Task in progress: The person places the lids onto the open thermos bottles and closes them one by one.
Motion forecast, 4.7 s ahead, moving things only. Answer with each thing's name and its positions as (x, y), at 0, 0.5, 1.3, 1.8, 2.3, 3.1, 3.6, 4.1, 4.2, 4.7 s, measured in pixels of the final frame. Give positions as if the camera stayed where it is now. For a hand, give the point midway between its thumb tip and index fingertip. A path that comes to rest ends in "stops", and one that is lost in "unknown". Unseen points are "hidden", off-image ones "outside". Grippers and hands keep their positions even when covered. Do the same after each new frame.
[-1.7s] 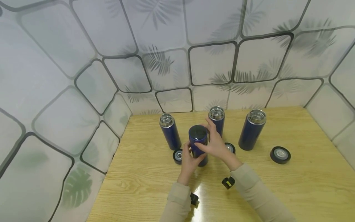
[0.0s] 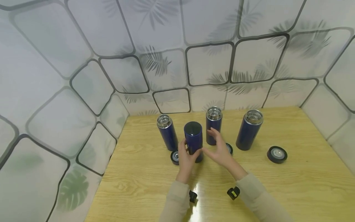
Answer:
dark blue thermos bottle: (195, 141) (192, 136) (190, 129) stops
left hand: (194, 143) (192, 137) (190, 129) (190, 127) (189, 128) (190, 137) (192, 142) stops
right hand: (207, 138) (212, 145) (217, 151) (219, 152) (219, 152) (221, 152) (223, 150) (223, 146) (223, 146) (224, 148)

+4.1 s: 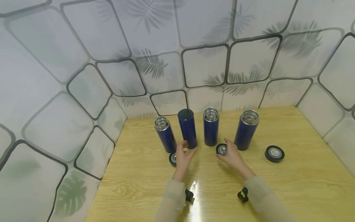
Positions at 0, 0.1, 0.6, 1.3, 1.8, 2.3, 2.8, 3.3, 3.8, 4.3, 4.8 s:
blue and black thermos lid: (222, 150) (222, 150) (222, 150) (222, 150) (223, 148) (223, 143) (224, 141) (226, 138) (229, 137) (232, 137) (233, 138)
left hand: (191, 145) (192, 145) (192, 144) (192, 145) (194, 143) (198, 141) (199, 141) (202, 137) (206, 131) (209, 125) (211, 125)
right hand: (221, 146) (221, 146) (222, 149) (223, 150) (223, 148) (224, 142) (225, 141) (228, 138) (231, 136) (234, 136) (235, 137)

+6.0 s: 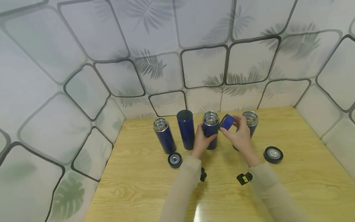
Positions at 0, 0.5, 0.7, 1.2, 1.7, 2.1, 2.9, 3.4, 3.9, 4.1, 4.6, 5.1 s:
blue and black thermos lid: (227, 122) (223, 116) (220, 115) (214, 113) (210, 114) stops
right hand: (227, 122) (222, 114) (218, 113) (213, 111) (208, 111) (207, 113) (209, 112) stops

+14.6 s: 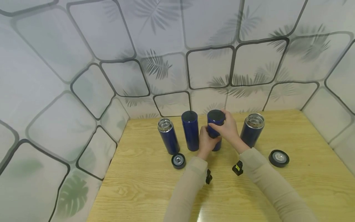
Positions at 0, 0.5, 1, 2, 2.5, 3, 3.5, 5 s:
left hand: (215, 131) (215, 130) (216, 130) (215, 136) (217, 141) (223, 143) (233, 143) (249, 130)
right hand: (215, 117) (216, 114) (216, 114) (225, 125) (229, 133) (239, 141) (255, 147) (285, 157)

